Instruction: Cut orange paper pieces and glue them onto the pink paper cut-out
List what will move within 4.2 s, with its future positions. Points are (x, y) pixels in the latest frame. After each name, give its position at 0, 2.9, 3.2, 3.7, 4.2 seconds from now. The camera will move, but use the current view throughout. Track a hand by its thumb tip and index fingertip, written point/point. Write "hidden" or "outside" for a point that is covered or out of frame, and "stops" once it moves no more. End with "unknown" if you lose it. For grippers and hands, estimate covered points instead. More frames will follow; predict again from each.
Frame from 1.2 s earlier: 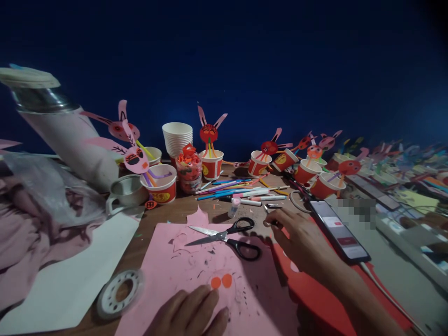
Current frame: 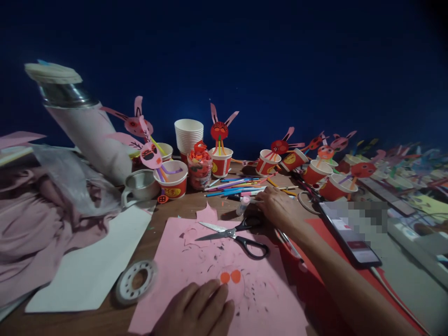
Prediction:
white marker: (248, 199) (292, 267) (289, 281) (278, 293) (265, 302)
black marker cap: (233, 198) (219, 325) (218, 313) (224, 326) (221, 322)
right hand: (259, 201)/(258, 202) (287, 267)/(277, 268) (280, 286)/(276, 292) (266, 300)/(264, 304) (247, 312)/(247, 315)

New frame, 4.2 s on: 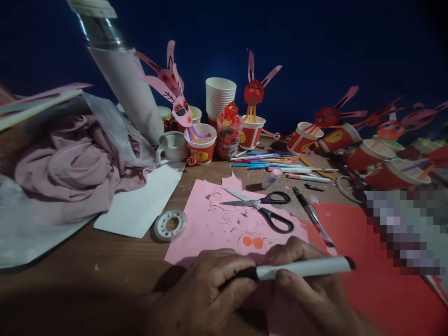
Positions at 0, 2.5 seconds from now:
white marker: (301, 269) (276, 179)
black marker cap: (245, 274) (257, 177)
black and clear pen: (313, 217) (332, 237)
left hand: (253, 282)/(261, 293) (256, 325)/(255, 283)
right hand: (277, 273)/(275, 275) (353, 220)/(314, 235)

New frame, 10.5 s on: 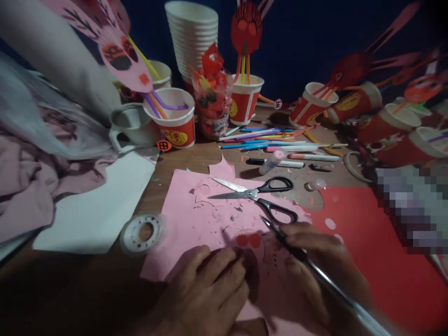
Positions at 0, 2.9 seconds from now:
black and clear pen: (322, 277) (267, 243)
left hand: (257, 324)/(245, 286) (243, 276)/(246, 273)
right hand: (285, 259)/(283, 253) (255, 248)/(256, 242)

